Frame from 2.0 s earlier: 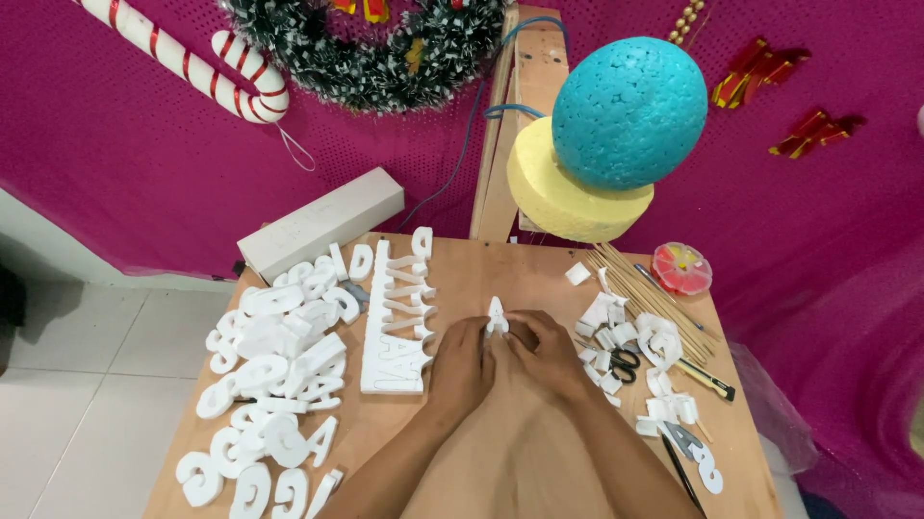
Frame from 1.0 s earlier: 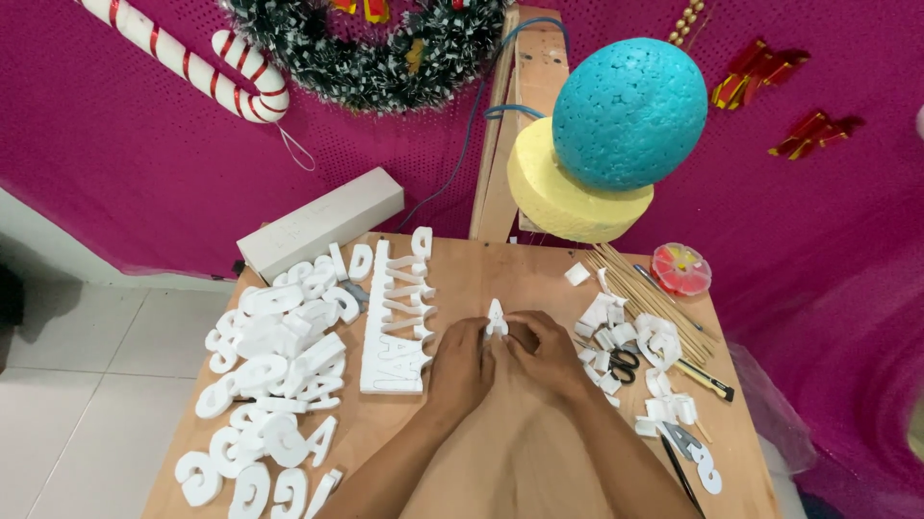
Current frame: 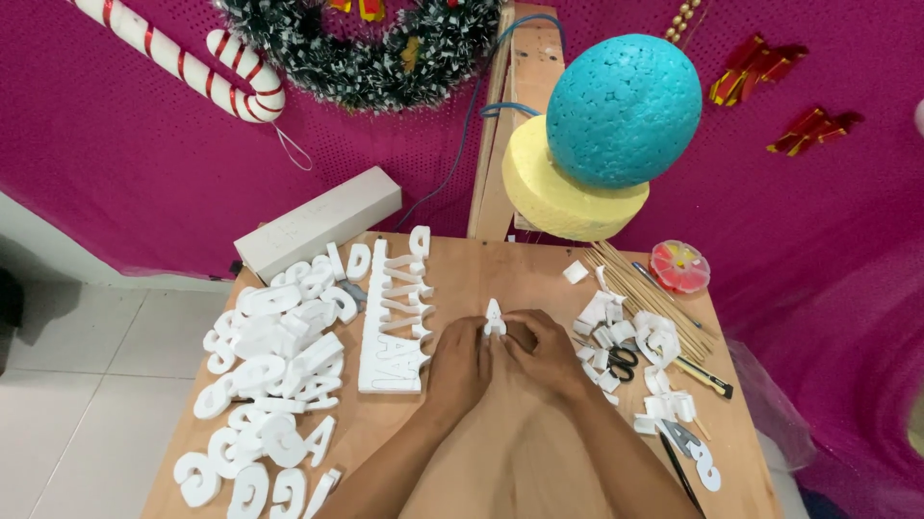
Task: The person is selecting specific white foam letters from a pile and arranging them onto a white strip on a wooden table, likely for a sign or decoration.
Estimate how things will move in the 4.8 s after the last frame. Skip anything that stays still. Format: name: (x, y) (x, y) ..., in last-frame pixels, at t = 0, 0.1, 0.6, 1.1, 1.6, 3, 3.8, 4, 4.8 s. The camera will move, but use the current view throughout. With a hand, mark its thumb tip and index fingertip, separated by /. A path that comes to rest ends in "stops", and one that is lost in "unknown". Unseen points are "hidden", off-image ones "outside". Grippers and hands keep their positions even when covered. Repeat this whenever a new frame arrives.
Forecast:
white foam letter A: (494, 319) (493, 318) (492, 314) (490, 307) (490, 305) (535, 312) (499, 298) (493, 298) (491, 306)
left hand: (483, 342)/(484, 323) (483, 343)/(484, 324) (482, 347)/(482, 319) (480, 349)/(479, 310) (479, 353)/(474, 305) (464, 355)/(455, 305) (479, 337)/(480, 301) (480, 331)/(482, 302) (475, 348)/(480, 315)
right hand: (504, 342)/(502, 319) (505, 340)/(501, 318) (504, 334)/(499, 314) (512, 334)/(496, 306) (518, 337)/(496, 305) (547, 332)/(548, 316) (516, 300)/(508, 280) (508, 295)/(501, 277) (498, 306)/(494, 283)

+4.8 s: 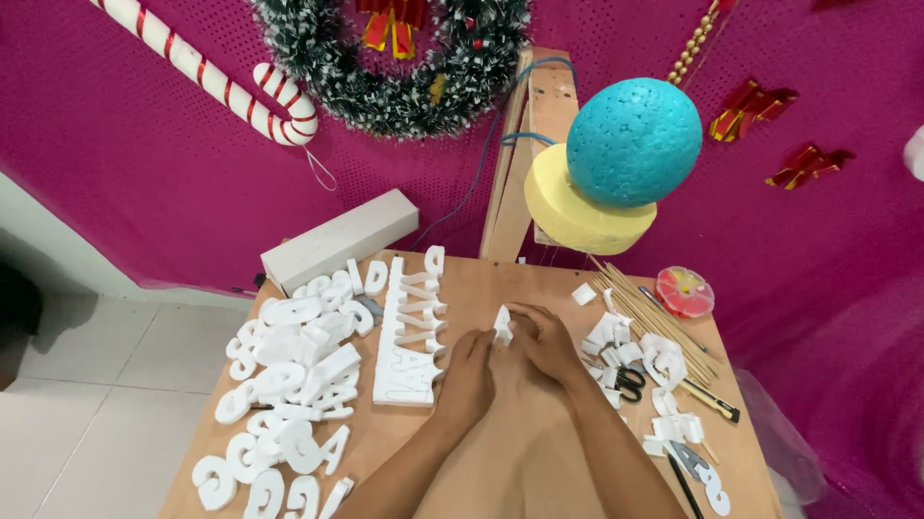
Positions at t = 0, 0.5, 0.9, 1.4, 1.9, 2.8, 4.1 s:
white foam letter A: (502, 324) (503, 330) (506, 331) (506, 334) (505, 336) stops
left hand: (486, 366)/(491, 333) (485, 359)/(494, 339) (490, 356)/(496, 341) (496, 357)/(497, 344) (496, 353)/(498, 344) stops
right hand: (510, 324)/(506, 302) (511, 326)/(508, 305) (511, 328)/(509, 309) (512, 331)/(507, 312) (511, 331)/(508, 314) (513, 332)/(507, 318) (515, 333)/(509, 322)

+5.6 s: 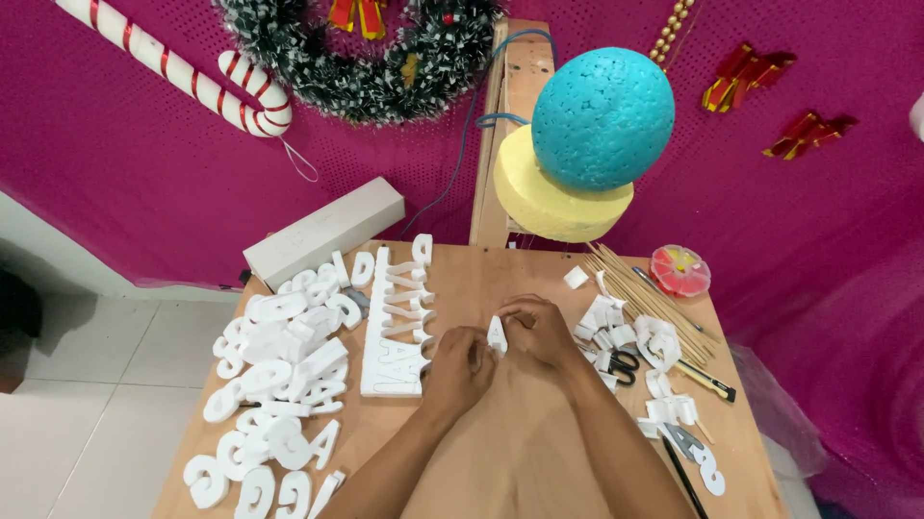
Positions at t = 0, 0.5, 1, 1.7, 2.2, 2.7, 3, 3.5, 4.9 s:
right hand: (507, 323)/(497, 317) (510, 322)/(498, 319) (505, 329)/(495, 317) (505, 338)/(495, 319) (510, 348)/(493, 320) (514, 362)/(496, 323) (511, 364)/(493, 322) (506, 363)/(490, 320) (506, 353)/(490, 313)

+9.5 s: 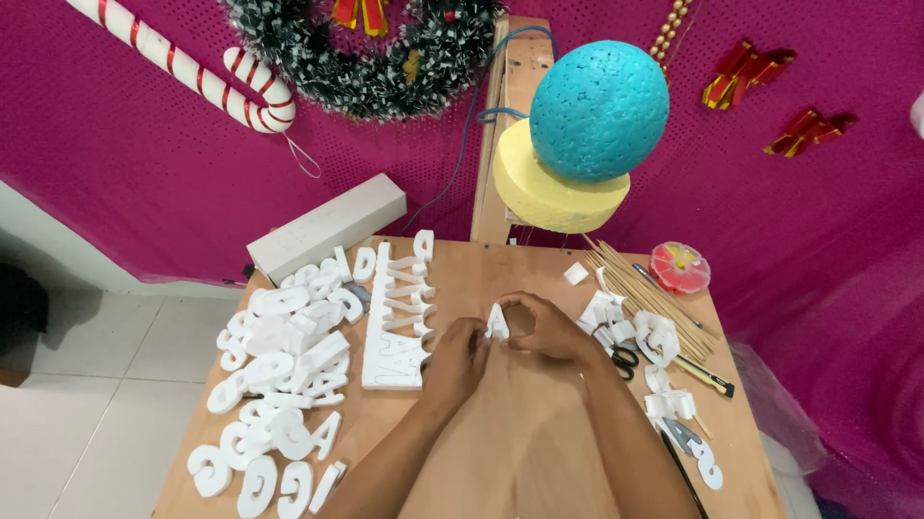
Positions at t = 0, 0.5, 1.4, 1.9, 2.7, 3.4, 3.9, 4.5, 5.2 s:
white foam letter A: (497, 323) (495, 318) (492, 304) (489, 302) (497, 377) (488, 382) (515, 418) (514, 440) (495, 390)
left hand: (486, 343)/(484, 333) (486, 336)/(484, 328) (478, 329)/(484, 306) (465, 372)/(477, 360) (483, 396)/(480, 350) (479, 384)/(484, 351) (503, 419)/(513, 393) (507, 446)/(516, 407) (490, 393)/(489, 364)
right hand: (505, 348)/(496, 302) (503, 341)/(493, 294) (500, 329)/(492, 289) (503, 311)/(503, 285) (506, 392)/(510, 381) (503, 407)/(506, 376) (521, 397)/(517, 402) (518, 420)/(519, 430) (578, 373)/(574, 367)

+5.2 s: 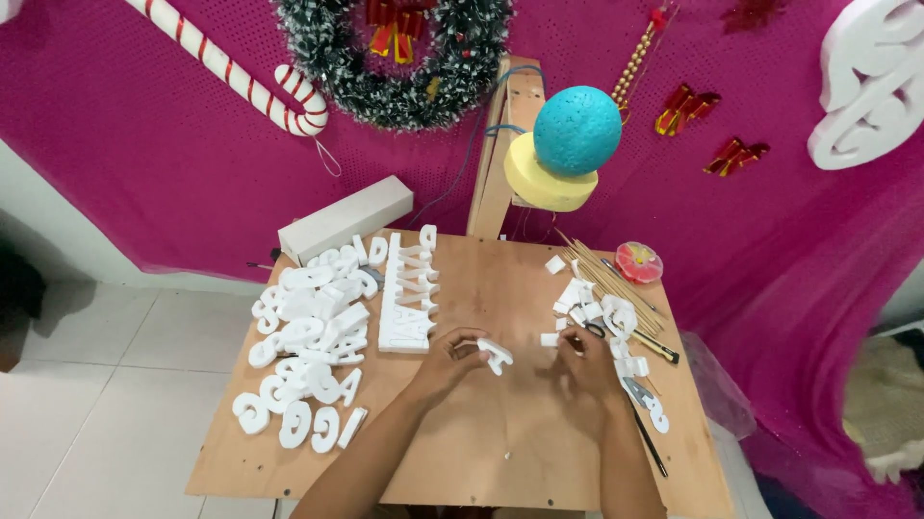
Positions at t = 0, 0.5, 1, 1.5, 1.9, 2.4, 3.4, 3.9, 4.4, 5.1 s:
white foam letter A: (494, 355) (495, 344) (515, 339) (497, 287) (493, 287) (489, 292) (488, 295) (488, 298) stops
left hand: (491, 355)/(488, 334) (495, 361)/(480, 345) (500, 373)/(491, 332) (463, 317)/(472, 302) (469, 297)/(476, 285) (480, 288)/(482, 273) (482, 292)/(483, 279) (475, 293)/(482, 283) stops
right hand: (561, 344)/(557, 340) (550, 339)/(553, 326) (521, 333)/(527, 324) (499, 278)/(502, 268) (500, 284)/(504, 271) (494, 287)/(495, 273) (496, 292)/(494, 279) (503, 292)/(495, 282) stops

